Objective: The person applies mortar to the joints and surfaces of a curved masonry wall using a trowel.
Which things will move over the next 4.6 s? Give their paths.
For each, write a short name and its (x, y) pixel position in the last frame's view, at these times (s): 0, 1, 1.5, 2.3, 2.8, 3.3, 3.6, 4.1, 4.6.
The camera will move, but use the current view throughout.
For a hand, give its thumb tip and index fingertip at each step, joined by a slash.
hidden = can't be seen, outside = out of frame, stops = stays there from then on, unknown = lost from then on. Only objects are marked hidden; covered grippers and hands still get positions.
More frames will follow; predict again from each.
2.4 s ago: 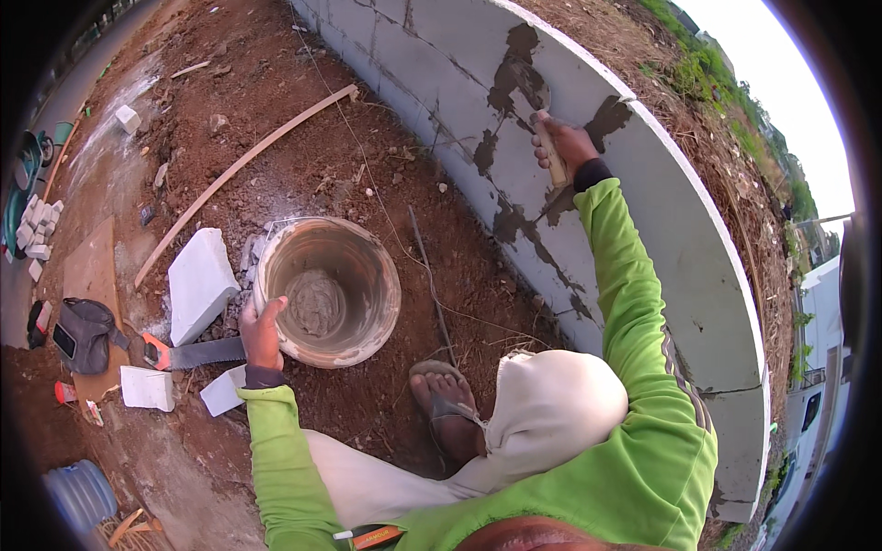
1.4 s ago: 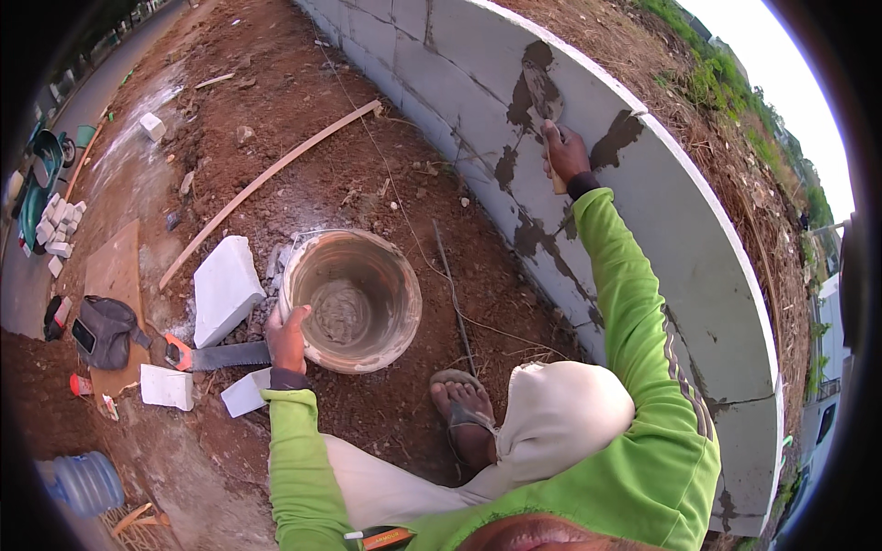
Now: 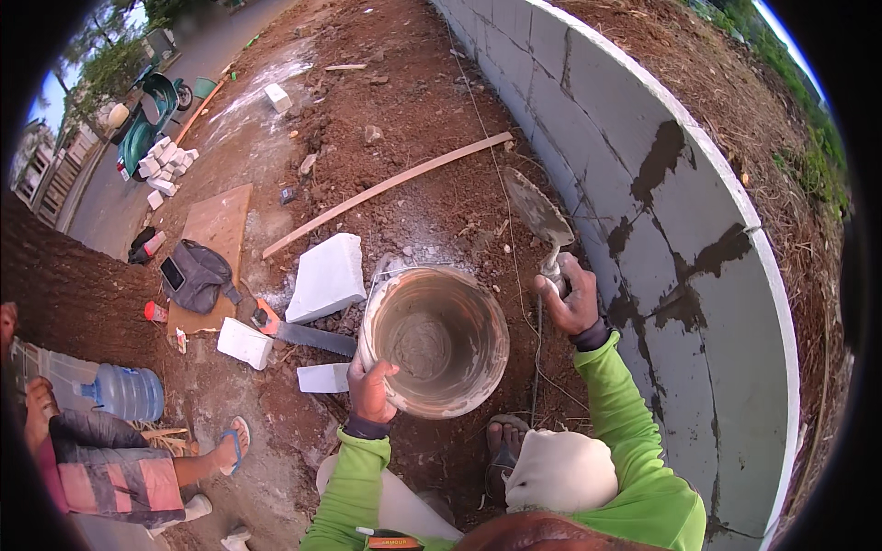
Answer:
mortar-stained bucket: (433, 342) outside hidden hidden hidden hidden hidden hidden hidden
left hand: (393, 364)/(384, 326) outside unknown

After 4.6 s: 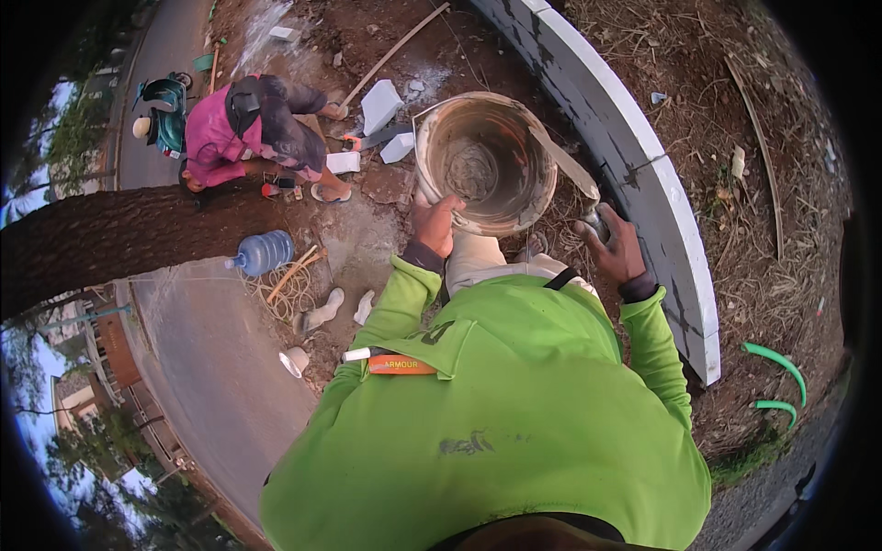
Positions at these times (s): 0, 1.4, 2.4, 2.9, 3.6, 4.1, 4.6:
mortar-stained bucket: (485, 164) (464, 238) (484, 203) (480, 178) (507, 177) stops
metal masonry trowel: (579, 179) (500, 235) (540, 171) (516, 163) (542, 167) (537, 180) (538, 179)
left hand: (457, 198)/(446, 172) (456, 267)/(450, 259) (476, 238)/(464, 230) (474, 198)/(463, 188) (494, 185)/(488, 177) (502, 176)/(494, 165) (499, 176)/(494, 166)
right hand: (581, 227)/(594, 217) (516, 272)/(528, 256) (548, 196)/(557, 193) (520, 178)/(527, 175) (552, 183)/(557, 179) (550, 192)/(555, 187) (551, 190)/(557, 185)

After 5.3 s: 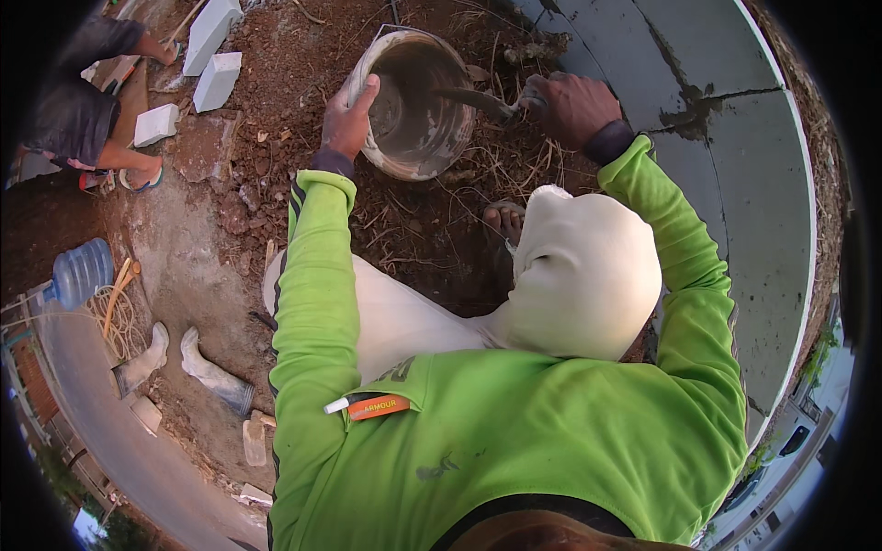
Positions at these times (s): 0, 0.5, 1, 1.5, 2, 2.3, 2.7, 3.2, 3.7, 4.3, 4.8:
mortar-stained bucket: (411, 105) (409, 114) (402, 110) (396, 97) (396, 94) (398, 94) (398, 91) (402, 90) (403, 93) (400, 94) (408, 108)
metal masonry trowel: (492, 105) (489, 149) (454, 172) (464, 172) (622, 150) (617, 142) (638, 132) (625, 127) (619, 126) (622, 123) (628, 115)
left hand: (375, 76)/(375, 72) (365, 86)/(370, 79) (354, 84)/(361, 77) (335, 74)/(348, 70) (334, 74)/(341, 72) (337, 72)/(343, 68) (337, 69)/(342, 67) (345, 63)/(345, 60) (348, 63)/(348, 61) (340, 69)/(340, 63) (365, 81)/(362, 73)
right hand: (533, 105)/(542, 93) (518, 152)/(526, 152) (492, 188)/(489, 206) (522, 187)/(514, 198) (626, 165)/(612, 171) (613, 152)/(607, 163) (646, 143)/(640, 157) (616, 151)/(624, 153) (615, 147)/(628, 146) (624, 134)/(637, 152) (626, 158)/(630, 164)

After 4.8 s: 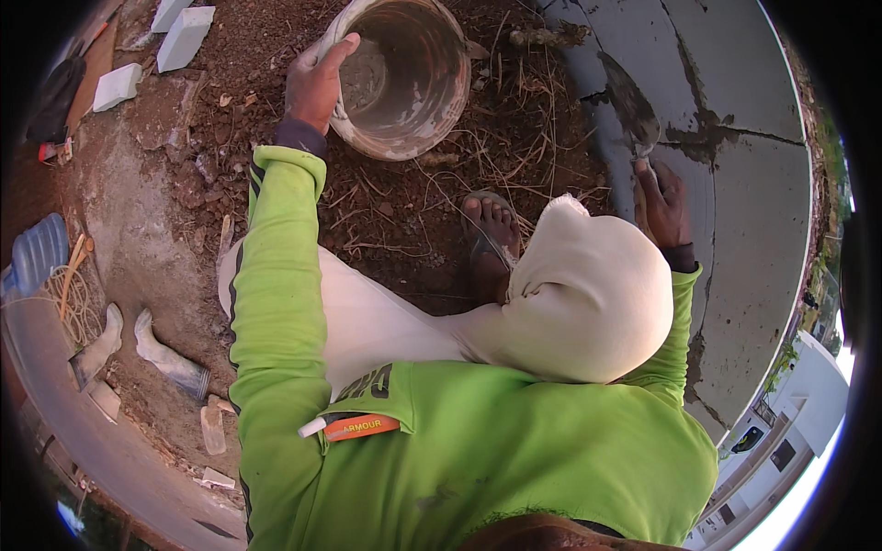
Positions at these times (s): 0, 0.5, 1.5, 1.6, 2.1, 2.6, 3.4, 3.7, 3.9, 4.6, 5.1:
mortar-stained bucket: (394, 77) (392, 75) (387, 88) (394, 80) (403, 23) (373, 50) (383, 68) stops
metal masonry trowel: (638, 121) (420, 67) (403, 101) (416, 96) (350, 50) (509, 36) (607, 132) (611, 129) (625, 128) (602, 126) (606, 132)
left hand: (349, 42)/(347, 33) (346, 42)/(348, 36) (328, 53)/(339, 48) (325, 48)/(336, 43) (315, 25)/(335, 24) (290, 35)/(311, 27) (310, 35)/(316, 34) (314, 30)/(321, 30) (312, 31)/(318, 31) stops
right hand: (629, 166)/(630, 171) (458, 90)/(457, 83) (451, 127)/(451, 114) (455, 114)/(453, 107) (390, 97)/(387, 82) (517, 96)/(527, 74) (599, 149)/(600, 157) (611, 135)/(609, 149) (627, 138)/(621, 154) (585, 149)/(593, 138) (603, 155)/(617, 154)

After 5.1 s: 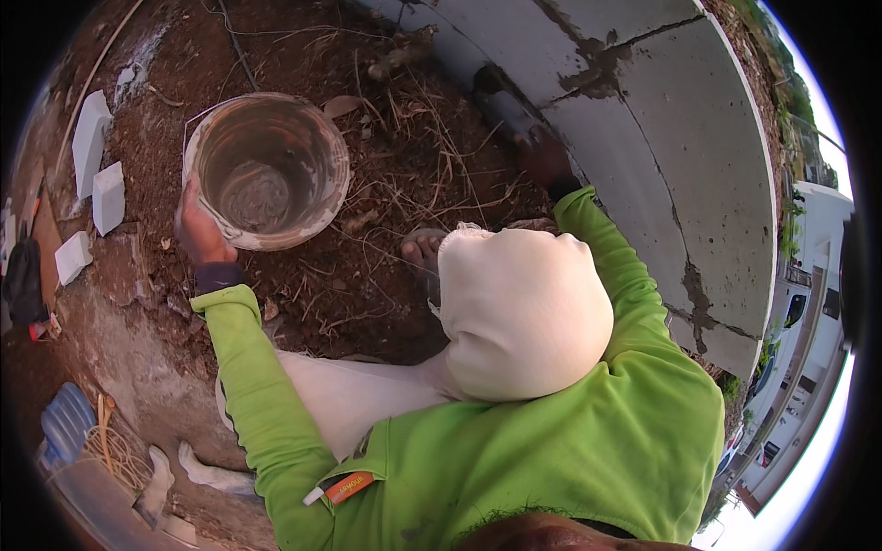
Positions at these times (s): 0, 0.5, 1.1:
right hand: (517, 138)/(532, 128) (503, 129)/(500, 110) (517, 131)/(527, 121)

